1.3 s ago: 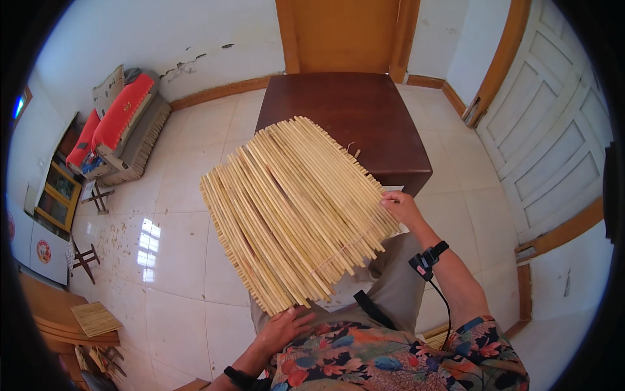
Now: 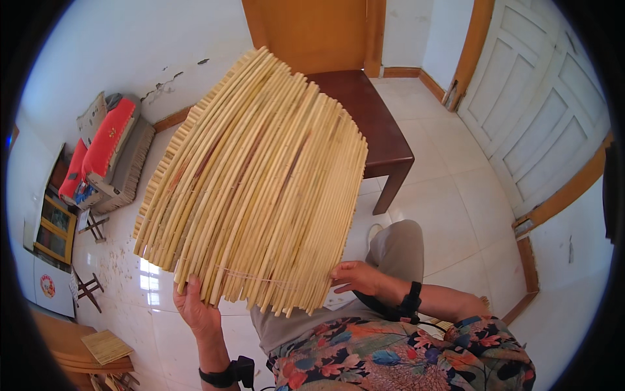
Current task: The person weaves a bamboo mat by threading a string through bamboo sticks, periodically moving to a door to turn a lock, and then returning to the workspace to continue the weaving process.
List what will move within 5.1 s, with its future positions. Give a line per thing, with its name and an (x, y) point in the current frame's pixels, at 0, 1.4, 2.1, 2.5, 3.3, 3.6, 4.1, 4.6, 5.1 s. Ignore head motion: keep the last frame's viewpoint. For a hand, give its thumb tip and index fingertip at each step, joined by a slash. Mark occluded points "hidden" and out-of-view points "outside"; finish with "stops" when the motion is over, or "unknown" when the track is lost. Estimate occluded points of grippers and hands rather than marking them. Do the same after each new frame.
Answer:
bamboo stick mat: (259, 186) (301, 217) (285, 220) (325, 223) (330, 239) (319, 238) (314, 238) (313, 238) (316, 225)
thin string with needle: (269, 281) (293, 249) (267, 275) (296, 255) (331, 229) (321, 227) (323, 219) (344, 198) (348, 212)
left hand: (188, 277)/(185, 258) (233, 238)/(238, 224) (217, 251)/(222, 232) (303, 213)/(303, 204) (344, 227)/(329, 226) (327, 214)/(309, 218) (319, 213)/(305, 218) (308, 214)/(293, 221) (283, 209)/(279, 220)
right hand: (333, 270)/(331, 275) (324, 228)/(318, 232) (287, 248)/(283, 252) (317, 246)/(312, 249) (333, 227)/(330, 230) (328, 230)/(323, 232) (352, 212)/(346, 214) (391, 190)/(385, 191) (393, 178)/(385, 179)

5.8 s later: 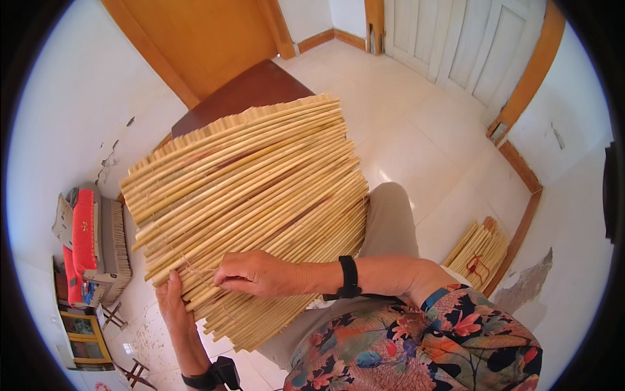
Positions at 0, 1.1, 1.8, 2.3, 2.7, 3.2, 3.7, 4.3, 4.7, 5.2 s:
bamboo stick mat: (254, 210) (237, 245) (224, 242) (223, 245) (224, 244) (223, 244) (224, 243) (219, 240) (297, 261) (318, 250)
thin string with needle: (200, 270) (220, 268) (218, 273) (218, 273) (219, 273) (221, 273) (220, 273) (220, 272) hidden hidden
left hand: (173, 272)/(178, 257) (220, 294)/(226, 284) (227, 296)/(231, 288) (226, 298)/(229, 289) (227, 299)/(231, 291) (228, 299)/(232, 290) (229, 299)/(232, 290) (238, 303)/(234, 292) (303, 317)/(286, 294) (324, 320)/(305, 288)
right hand: (226, 289)/(221, 284) (232, 263)/(229, 258) (227, 269)/(219, 266) (230, 269)/(218, 266) (232, 266)/(219, 263) (237, 263)/(220, 263) (233, 263)/(220, 263) (237, 270)/(228, 270) (331, 284)/(323, 277) (360, 274)/(357, 274)

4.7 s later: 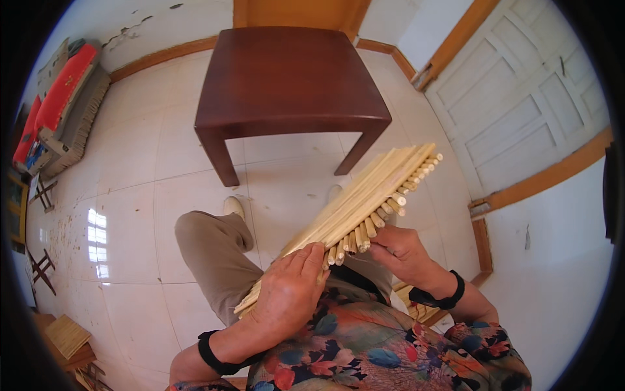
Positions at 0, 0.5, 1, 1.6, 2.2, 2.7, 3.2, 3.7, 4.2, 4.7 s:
bamboo stick mat: (347, 215) (355, 215) (351, 210) (351, 210) (353, 208) (353, 208) (351, 208) (337, 195) (324, 214) (329, 218)
left hand: (322, 275)/(320, 244) (338, 285)/(338, 245) (339, 272)/(339, 234) (337, 271)/(339, 232) (336, 271)/(340, 234) (338, 269)/(342, 232) (338, 260)/(344, 223) (326, 220)/(340, 201) (311, 252)/(318, 225) (309, 261)/(321, 233)
right hand: (370, 249)/(363, 240) (380, 253)/(377, 252) (374, 241)/(373, 238) (368, 250)/(363, 240) (372, 254)/(362, 235) (375, 253)/(363, 234) (367, 239)/(367, 238) (354, 218)/(350, 223) (337, 245)/(335, 249) (344, 258)/(341, 254)

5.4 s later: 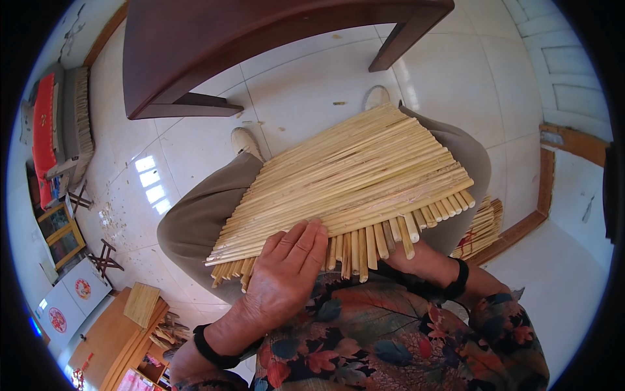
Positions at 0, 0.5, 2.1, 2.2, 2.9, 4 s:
bamboo stick mat: (342, 184) (339, 184) (275, 193) (276, 192) (277, 198) (277, 189)
thin string with needle: hidden hidden hidden hidden (258, 231) (305, 223)
left hand: (308, 266)/(318, 227) (305, 262)/(317, 226) (281, 239)/(285, 221) (282, 240)/(283, 221) (287, 246)/(287, 229) (289, 248)/(292, 226)
right hand: (364, 235)/(363, 247) (359, 231)/(347, 228) (308, 224)/(309, 217) (305, 223)/(306, 217) (244, 199)/(253, 201) (315, 215)/(320, 206)

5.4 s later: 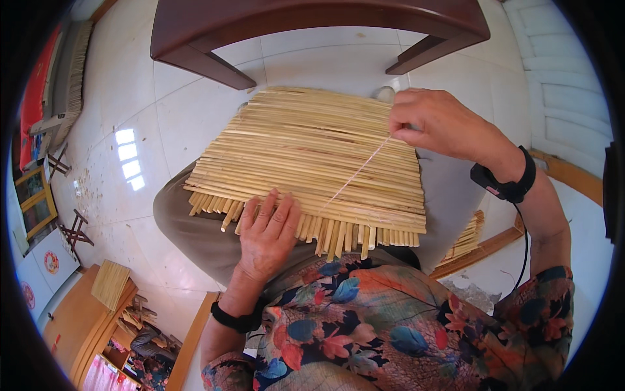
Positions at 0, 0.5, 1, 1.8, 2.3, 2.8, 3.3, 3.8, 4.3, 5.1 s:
bamboo stick mat: (314, 161) (308, 162) (304, 163) (300, 161) (299, 161) (299, 162) (299, 162) (292, 163) (283, 157) (282, 154)
thin string with needle: (357, 172) (365, 172) (359, 160) (329, 187) (330, 191) (331, 193) (330, 211) hidden hidden (342, 125)
left hand: (284, 226)/(294, 203) (288, 225)/(295, 206) (289, 226)/(296, 206) (294, 225)/(299, 213) (296, 226)/(300, 215) unknown
right hand: (403, 133)/(407, 133) (413, 133)/(413, 129) (403, 100)/(404, 103) (343, 209)/(337, 206) (346, 210)/(339, 212) (347, 211)/(335, 210) (349, 205)/(343, 207) (344, 203)/(339, 202) (354, 183)/(342, 177) (422, 134)/(385, 61)

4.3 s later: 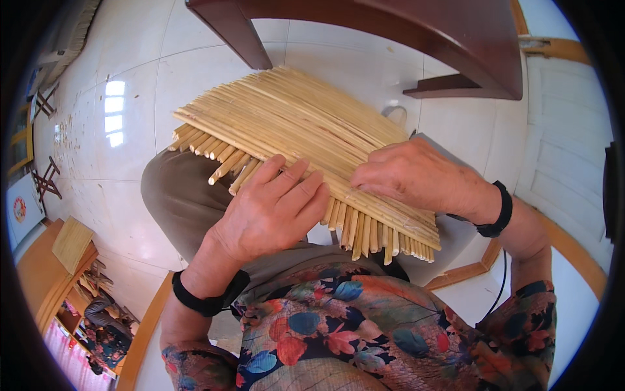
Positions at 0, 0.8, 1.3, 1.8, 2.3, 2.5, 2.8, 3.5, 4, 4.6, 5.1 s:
bamboo stick mat: (308, 147) (324, 144) (312, 217) (318, 191) (345, 153) (339, 141) (332, 135) (307, 180) (283, 173) (274, 166) (267, 167)
thin string with needle: hidden (390, 131) (395, 204) (390, 181) (384, 162) (379, 152) (369, 146) (380, 213) hidden hidden hidden
left hand: (306, 204)/(320, 187) (384, 119)/(360, 93) (300, 216)/(295, 203) (312, 207)/(303, 189) (390, 173)/(371, 141) (383, 165)/(363, 134) (355, 143)/(336, 117) (310, 204)/(306, 193) (268, 226)/(279, 211) stops
right hand: (373, 190)/(362, 182) (466, 161)/(450, 88) (400, 179)/(378, 158) (370, 179)/(349, 162) (417, 153)/(404, 143) (413, 145)/(399, 139) (396, 135)/(380, 127) (361, 185)/(352, 180) (328, 207)/(318, 205) (326, 206)/(321, 207) (331, 201)/(331, 198)

